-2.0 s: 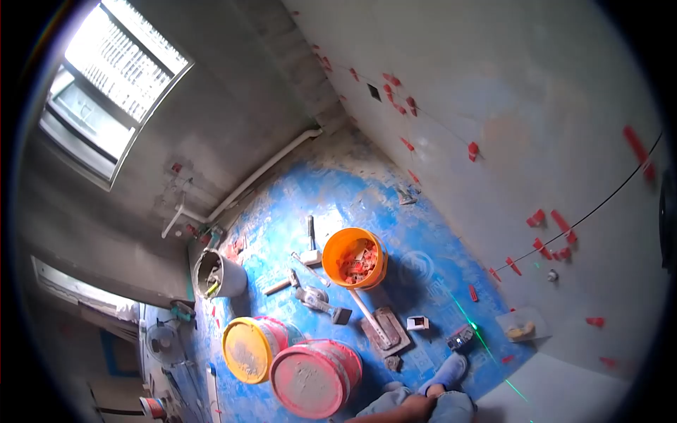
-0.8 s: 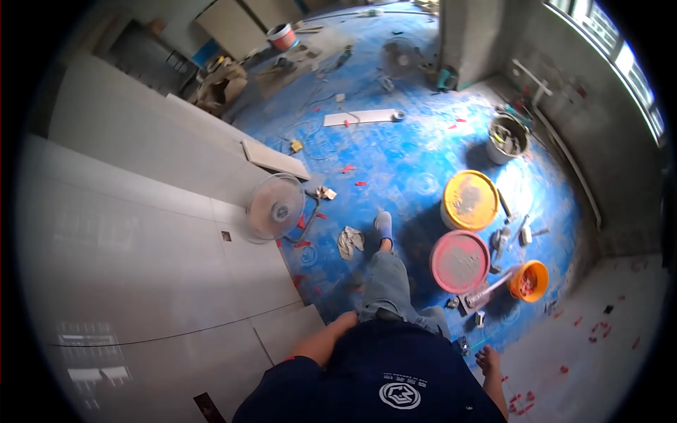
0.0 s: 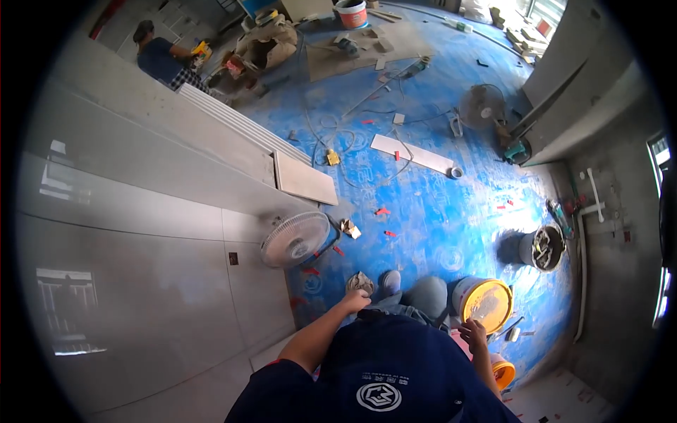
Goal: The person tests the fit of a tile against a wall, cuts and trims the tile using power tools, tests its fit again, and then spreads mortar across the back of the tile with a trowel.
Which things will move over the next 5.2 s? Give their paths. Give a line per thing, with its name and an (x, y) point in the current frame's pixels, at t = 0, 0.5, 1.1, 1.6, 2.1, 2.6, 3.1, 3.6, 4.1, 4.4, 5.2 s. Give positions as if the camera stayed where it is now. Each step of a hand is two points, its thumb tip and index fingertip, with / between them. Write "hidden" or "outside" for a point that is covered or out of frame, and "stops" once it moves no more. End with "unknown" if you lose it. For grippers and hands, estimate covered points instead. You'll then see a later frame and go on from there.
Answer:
large rectangular beige tile: (306, 179) (306, 179) (306, 179) (303, 181) (304, 180) (320, 182) (389, 146) (539, 188) (580, 280) (590, 316) (590, 357)
left hand: (370, 301)/(368, 299) (376, 245)/(374, 251) (305, 180)/(297, 181) (301, 159)/(282, 163) (301, 158)/(284, 161) (315, 155)/(310, 163) (394, 124)/(390, 126) (583, 175)/(579, 173) (629, 262)/(624, 266) (642, 291)/(638, 291) (621, 355)/(619, 358)
right hand: (470, 319)/(466, 320) (502, 230)/(502, 233) (473, 174)/(473, 181) (444, 135)/(449, 145) (437, 138)/(441, 149) (440, 151)/(441, 162) (457, 197)/(453, 204) (568, 229)/(553, 219) (606, 298)/(605, 291) (616, 334)/(615, 331) (615, 380)/(614, 375)

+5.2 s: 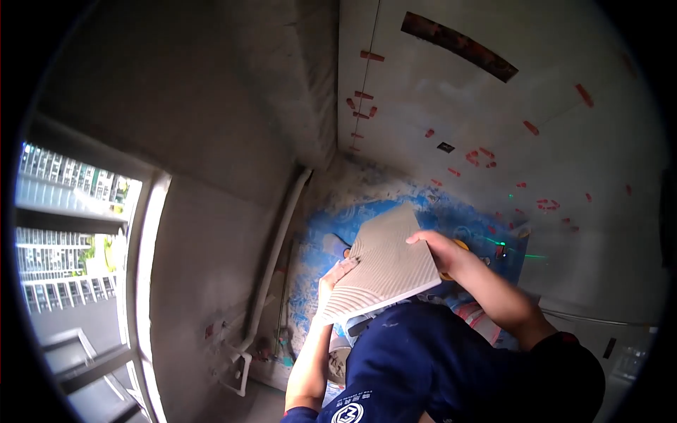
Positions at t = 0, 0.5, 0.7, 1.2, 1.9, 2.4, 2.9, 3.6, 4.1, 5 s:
large rectangular beige tile: (383, 264) (362, 172) (351, 159) (298, 153) (314, 141) (314, 138) stops
left hand: (354, 277)/(357, 264) (346, 189)/(345, 177) (335, 174)/(335, 167) (318, 169)/(315, 168) (332, 154)/(326, 155) (332, 151)/(325, 152) (329, 149)/(321, 148) stops
right hand: (411, 241)/(400, 249) (367, 143)/(365, 147) (355, 133)/(352, 139) (328, 180)/(319, 185) (334, 171)/(327, 174) (334, 169)/(327, 173) stops

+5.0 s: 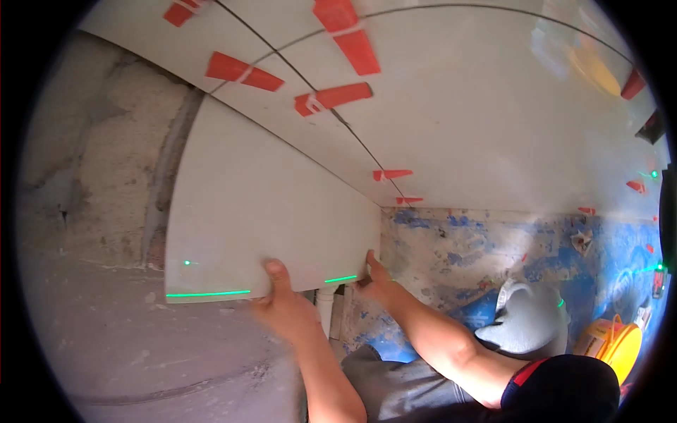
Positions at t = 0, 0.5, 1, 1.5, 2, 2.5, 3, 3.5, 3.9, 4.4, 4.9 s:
large rectangular beige tile: (270, 211) (273, 212) (272, 209) (281, 219) (279, 223) (278, 219) (274, 215) (273, 213) (274, 211) (269, 227) outside
left hand: (272, 259)/(267, 258) (275, 267)/(266, 261) (278, 263)/(275, 260) (277, 262)/(280, 264) (276, 262)/(265, 256) (278, 260)/(268, 258) (293, 263)/(277, 261) (300, 265)/(288, 261) (273, 277)/(254, 273) (188, 277)/(182, 275) outside
right hand: (371, 248)/(358, 260) (372, 248)/(358, 260) (373, 251)/(358, 259) (376, 251)/(361, 259) (374, 247)/(357, 257) (373, 249)/(357, 254) (373, 249)/(355, 253) (374, 251)/(356, 255) (375, 255)/(358, 260) (372, 257)/(353, 259) (459, 399)/(417, 402)

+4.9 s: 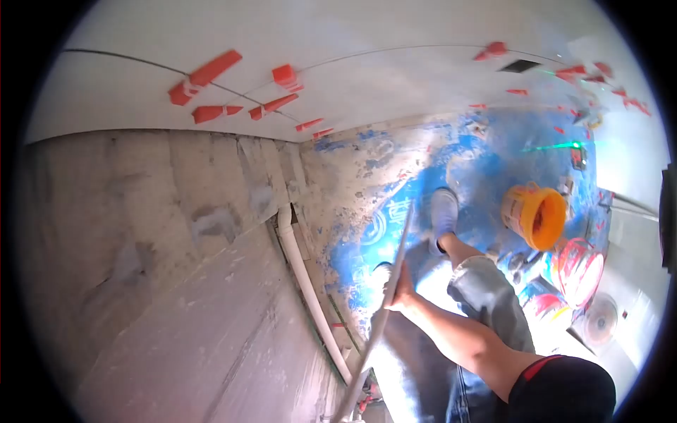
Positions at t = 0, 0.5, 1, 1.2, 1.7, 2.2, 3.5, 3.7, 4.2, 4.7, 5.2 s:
large rectangular beige tile: (381, 317) (492, 354) outside outside outside outside outside outside outside outside outside
left hand: outside/(317, 417) (421, 396)/(416, 364) (593, 392)/(589, 377) (600, 403)/(595, 393) (600, 398)/(593, 393) (600, 397)/(594, 394) outside outside outside outside outside
right hand: (417, 261)/(391, 274) (541, 350)/(513, 337) outside outside outside outside outside outside outside (503, 420)/(501, 418) (502, 421)/(502, 419)

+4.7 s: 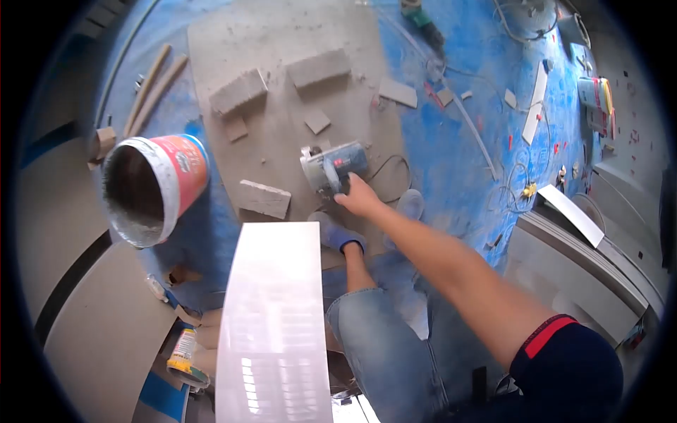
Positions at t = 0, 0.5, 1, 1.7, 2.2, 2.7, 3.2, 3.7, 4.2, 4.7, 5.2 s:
large rectangular beige tile: (273, 328) (271, 276) (328, 213) (308, 121) (296, 114) (293, 97) (293, 99) stops
handheld circular tile saw with blue handle: (334, 169) (365, 173) (454, 186) (452, 164) (431, 101) (410, 65) (399, 41) (393, 39) (389, 37) stops
left hand: outside/(278, 407) (295, 370)/(286, 343) (314, 316)/(301, 282) (260, 199)/(260, 172) (215, 153)/(224, 153) (201, 117)/(206, 124) stops
right hand: (337, 196)/(351, 175) (378, 172)/(378, 166) (471, 185)/(470, 182) (477, 167)/(475, 162) (455, 98)/(449, 92) (430, 62)/(427, 57) (411, 44)/(410, 41) (404, 41)/(402, 40) (397, 38)/(396, 38) (395, 38)/(393, 35) (393, 36)/(392, 35)

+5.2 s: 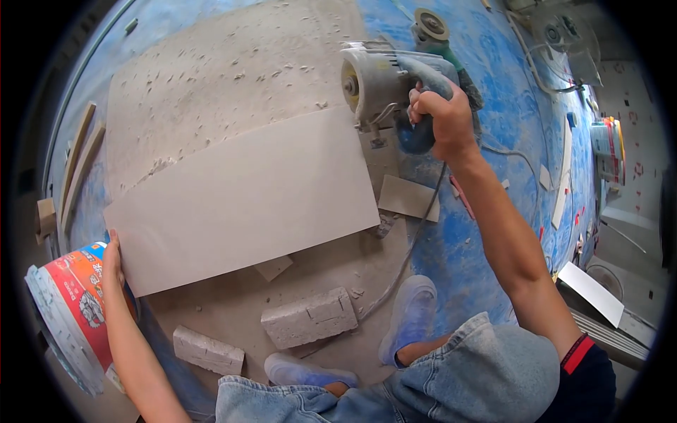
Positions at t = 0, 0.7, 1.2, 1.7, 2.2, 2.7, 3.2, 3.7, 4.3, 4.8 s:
handheld circular tile saw with blue handle: (398, 93) (393, 91) (390, 92) (387, 91) (383, 92) (383, 93) (383, 95) (385, 100) (384, 104) (386, 109)
right hand: (419, 95)/(416, 93) (417, 98)/(414, 88) (413, 95)/(411, 90) (413, 98)/(408, 91) (413, 101)/(408, 91) (414, 101)/(410, 91) (416, 103)/(410, 92) (418, 105)/(414, 94) (419, 109)/(414, 97) (421, 114)/(416, 101)

